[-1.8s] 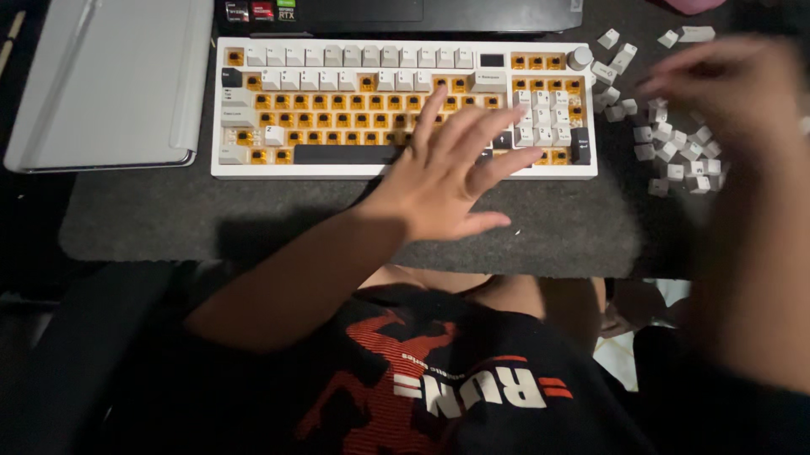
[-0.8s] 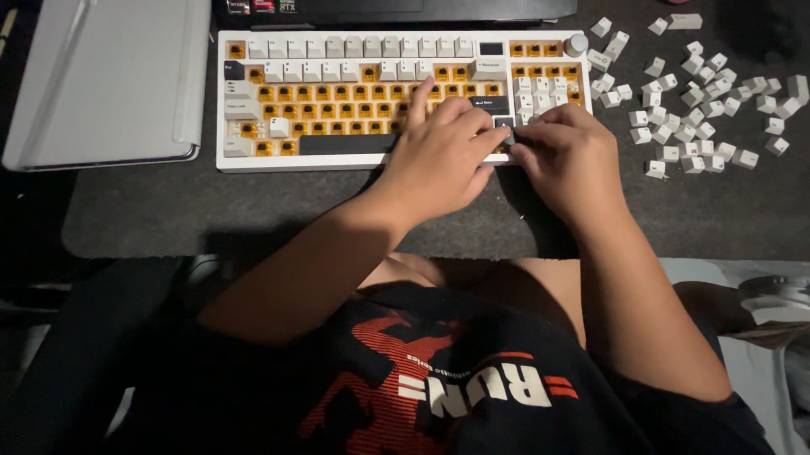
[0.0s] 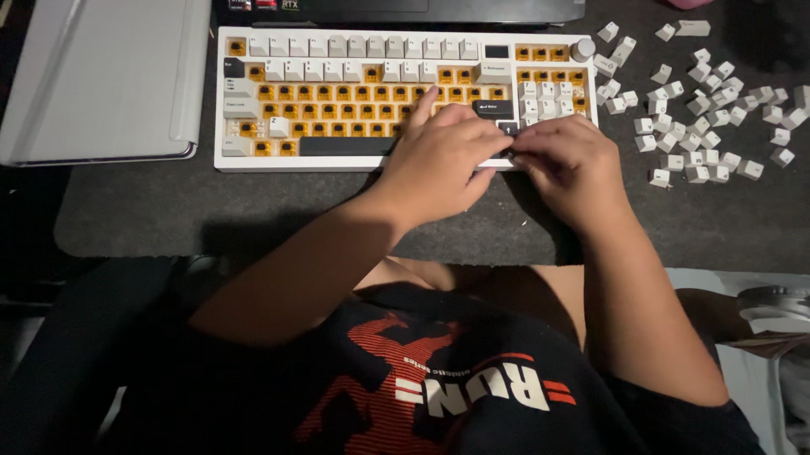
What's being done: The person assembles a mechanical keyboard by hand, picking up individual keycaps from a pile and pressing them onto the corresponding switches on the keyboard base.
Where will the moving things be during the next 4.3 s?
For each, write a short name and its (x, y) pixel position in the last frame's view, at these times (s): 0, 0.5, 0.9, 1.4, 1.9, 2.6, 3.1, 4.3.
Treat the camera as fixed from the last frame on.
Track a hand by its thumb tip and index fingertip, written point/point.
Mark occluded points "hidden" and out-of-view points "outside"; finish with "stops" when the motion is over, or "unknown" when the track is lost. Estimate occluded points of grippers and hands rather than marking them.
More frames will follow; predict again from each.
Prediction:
long light grey Shift keycap: (692, 28) (692, 28) (692, 28) (692, 28) (692, 28) (702, 44) outside (371, 88)
left hand: (491, 168)/(512, 132) (492, 169)/(506, 145) (489, 182)/(511, 136) (495, 162)/(513, 116) (643, 32)/(678, 3) (685, 36)/(704, 35) (726, 9)/outside (370, 99)/(373, 56)
right hand: (520, 160)/(519, 141) (522, 150)/(521, 148) (499, 186)/(511, 151) (497, 196)/(522, 154) (531, 211)/(530, 148) (600, 189)/(603, 141) (624, 174)/(631, 147) (577, 137)/(574, 114)

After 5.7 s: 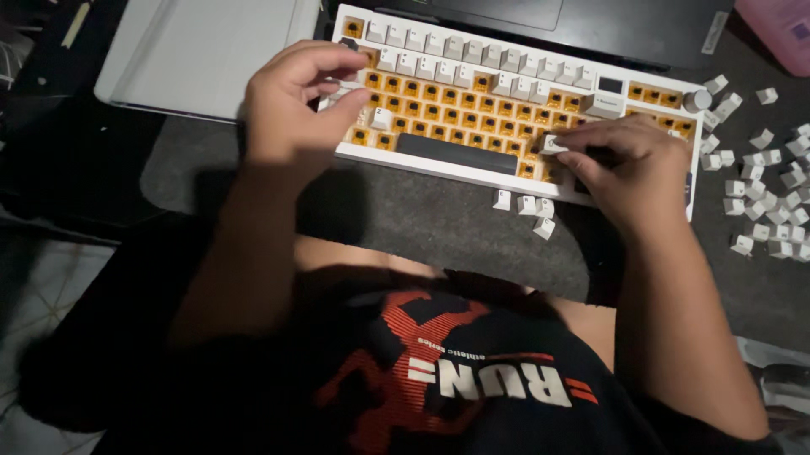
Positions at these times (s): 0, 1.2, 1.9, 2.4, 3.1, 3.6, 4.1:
long light grey Shift keycap: (557, 144) (352, 109) (353, 104) (352, 92) (350, 107) stops
left hand: (363, 92)/(362, 58) (352, 111)/(355, 89) (352, 118)/(346, 109) (370, 140)/(360, 90) (352, 127)/(339, 89) (363, 124)/(347, 99) (451, 92)/(449, 88)
right hand: (560, 159)/(567, 141) (368, 124)/(369, 99) (372, 121)/(366, 110) (392, 135)/(383, 82) (695, 172)/(699, 162) (686, 235)/(687, 227) (671, 255)/(674, 244)

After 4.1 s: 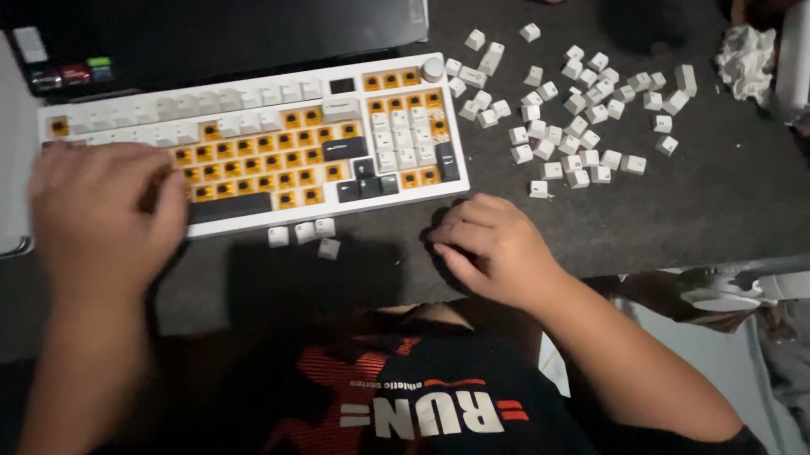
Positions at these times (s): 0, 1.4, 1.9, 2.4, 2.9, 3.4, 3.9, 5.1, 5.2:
tall light grey plus keycap: (686, 80) (671, 84) (656, 71) (637, 55) (442, 136) (436, 136) (442, 137) (426, 125) (425, 124)
left hand: (160, 178)/(152, 175) (297, 165)/(298, 146) (299, 142)/(295, 134) (297, 173)/(289, 160) (298, 184)/(291, 176) (302, 191)/(297, 178) (305, 196)/(297, 180) (317, 182)/(314, 170) (318, 184)/(315, 170)
right hand: (443, 250)/(437, 239) (659, 99)/(693, 60) (675, 101)/(668, 78) (585, 76)/(585, 59) (441, 128)/(439, 121) (439, 131)/(439, 119) (442, 132)/(446, 124) (389, 204)/(404, 135) (391, 209)/(401, 135)

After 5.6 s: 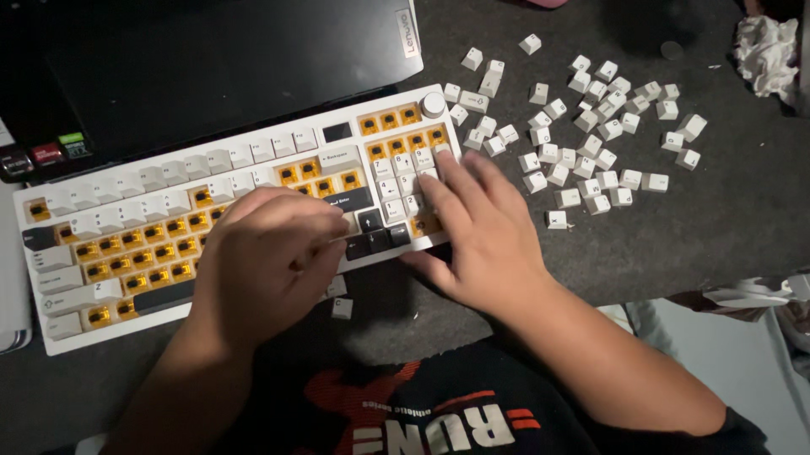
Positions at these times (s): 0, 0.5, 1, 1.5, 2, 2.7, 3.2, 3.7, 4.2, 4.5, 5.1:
small white number keycap: (472, 59) (472, 59) (472, 59) (472, 59) (472, 59) (472, 59) (419, 71) (343, 87) (186, 201) (197, 192) hidden
left hand: (343, 239)/(340, 232) (340, 243)/(341, 229) (342, 247)/(337, 238) (342, 250)/(334, 237) (341, 254)/(337, 237) (347, 250)/(343, 237) (250, 233)/(248, 224) (86, 216)/(82, 199) (115, 244)/(110, 234) (131, 239)/(123, 232) (147, 224)/(139, 215)
right hand: (408, 257)/(425, 173) (407, 262)/(417, 171) (405, 264)/(417, 175) (400, 264)/(422, 180) (402, 263)/(426, 173) (494, 102)/(506, 55) (479, 61)/(480, 49) (342, 110)/(343, 83) (214, 199)/(204, 181) (214, 203)/(200, 192) (190, 268)/(178, 194)

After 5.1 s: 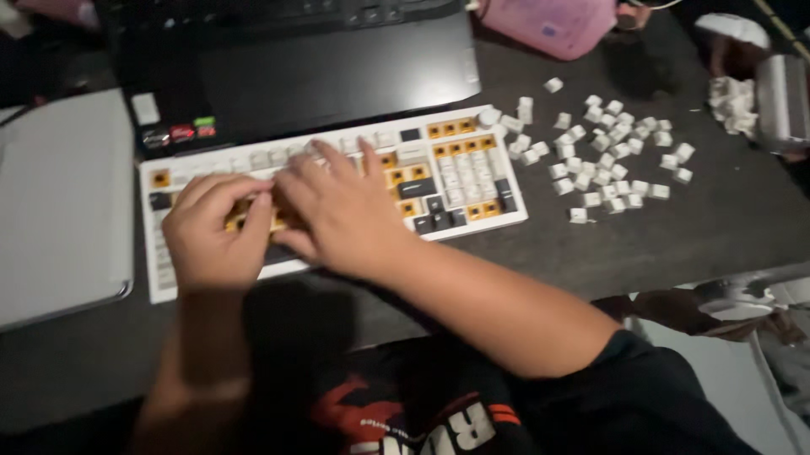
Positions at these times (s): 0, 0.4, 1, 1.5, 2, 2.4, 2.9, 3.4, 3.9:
short light grey Shift keycap: (511, 124) (511, 124) (511, 124) (511, 124) (511, 124) (508, 126) (505, 129) (515, 122) (385, 197)
left hand: (264, 196)/(261, 187) (283, 189)/(283, 178) (348, 189)/(355, 176) (335, 183)/(352, 177) (351, 201)/(357, 185) (348, 185)/(353, 179) (341, 197)/(350, 189) (251, 193)/(264, 184) (232, 206)/(244, 195)
right hand: (285, 241)/(286, 177) (285, 261)/(280, 192) (602, 122)/(604, 94) (542, 93)/(532, 77) (538, 112)/(506, 92) (527, 133)/(499, 114) (519, 131)/(510, 120) (533, 131)/(529, 113) (412, 204)/(403, 180)

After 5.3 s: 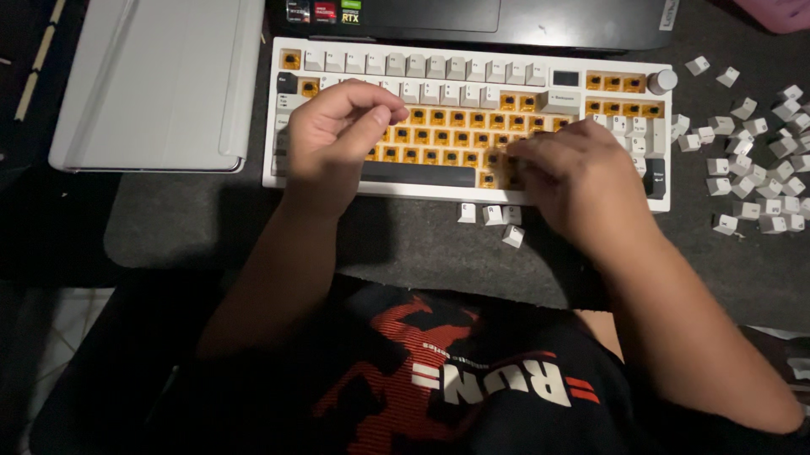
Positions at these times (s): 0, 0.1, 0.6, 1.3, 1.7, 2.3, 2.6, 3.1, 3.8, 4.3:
short light grey Shift keycap: (520, 162) (522, 162) (534, 156) (535, 160) (537, 164) (534, 164) (534, 158) (543, 163) (533, 163) (533, 159)
right hand: (525, 166)/(515, 146) (531, 162)/(523, 150) (544, 161)/(539, 140) (552, 166)/(548, 145) (545, 175)/(552, 141) (548, 184)/(534, 166) (520, 202)/(544, 162) (516, 222)/(547, 170) (502, 215)/(543, 157) (508, 208)/(535, 159)

